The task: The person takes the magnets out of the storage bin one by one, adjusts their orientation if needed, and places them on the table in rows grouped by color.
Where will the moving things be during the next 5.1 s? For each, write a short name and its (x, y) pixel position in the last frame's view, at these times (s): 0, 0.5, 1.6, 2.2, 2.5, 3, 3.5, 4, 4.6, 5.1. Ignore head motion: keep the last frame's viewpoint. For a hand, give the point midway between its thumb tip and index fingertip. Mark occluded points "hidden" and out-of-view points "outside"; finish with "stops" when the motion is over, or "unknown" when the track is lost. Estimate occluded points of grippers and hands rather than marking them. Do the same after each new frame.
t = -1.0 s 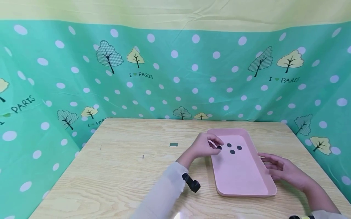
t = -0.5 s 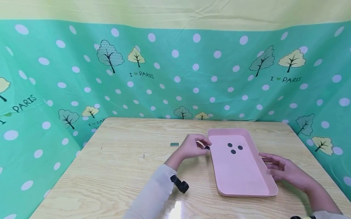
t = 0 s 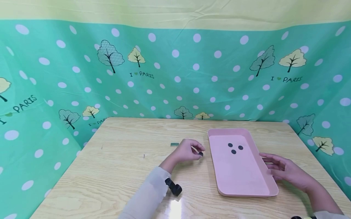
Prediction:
small round dark magnet: (201, 154) (199, 160) stops
left hand: (201, 155) (200, 162) (211, 154) (227, 151) (232, 152) (236, 148) (236, 152) (234, 154) (235, 156) (236, 160)

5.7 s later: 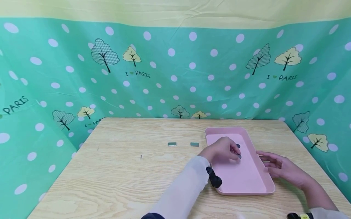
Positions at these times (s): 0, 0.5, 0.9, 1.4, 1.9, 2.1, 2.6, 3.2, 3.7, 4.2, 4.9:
small round dark magnet: (240, 156) (238, 155) (232, 153) (221, 154) (206, 154) (200, 154) (188, 156) (183, 160) stops
left hand: (238, 159) (238, 157) (233, 155) (222, 155) (206, 156) (200, 156) (187, 158) (183, 163) (183, 162) (187, 159) (203, 151)

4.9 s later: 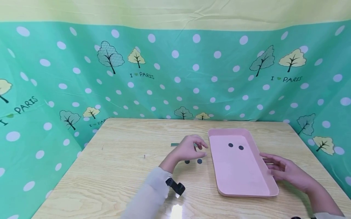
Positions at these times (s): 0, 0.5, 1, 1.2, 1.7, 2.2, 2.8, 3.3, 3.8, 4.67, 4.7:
small round dark magnet: (230, 145) (230, 145) (230, 145) (230, 145) (231, 145) (231, 145) (233, 149) (233, 152) (235, 154) (236, 148) (235, 148)
left hand: (206, 152) (222, 149) (232, 144) (234, 143) (237, 143) (235, 147) (234, 152) (233, 155) (235, 157) (236, 151) (236, 151)

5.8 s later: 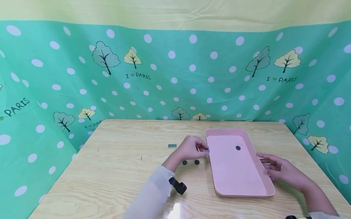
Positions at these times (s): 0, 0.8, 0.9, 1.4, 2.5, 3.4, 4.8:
small round dark magnet: (207, 150) (183, 152) (180, 153) (173, 159) (173, 162) stops
left hand: (207, 152) (183, 155) (179, 155) (172, 161) (171, 164) (182, 155) (218, 149)

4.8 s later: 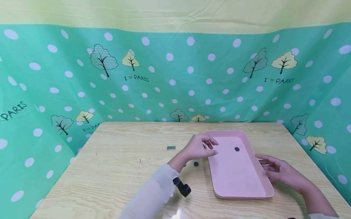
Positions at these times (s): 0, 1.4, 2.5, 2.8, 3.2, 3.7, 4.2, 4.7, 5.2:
small round dark magnet: (237, 149) hidden (238, 152) (239, 151) (240, 149) (238, 147) (234, 147) (224, 148) (212, 149)
left hand: (217, 150) (239, 148) (238, 153) (239, 153) (240, 151) (239, 149) (234, 148) (225, 149) (212, 150)

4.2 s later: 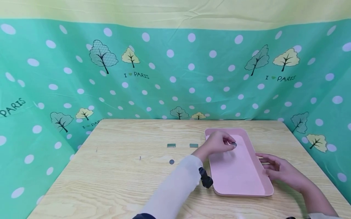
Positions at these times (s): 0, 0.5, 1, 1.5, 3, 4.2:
small round dark magnet: (234, 145) (225, 146) (213, 147) (202, 149) (164, 155) (158, 161)
left hand: (235, 146) (225, 147) (213, 148) (202, 150) (163, 156) (157, 163)

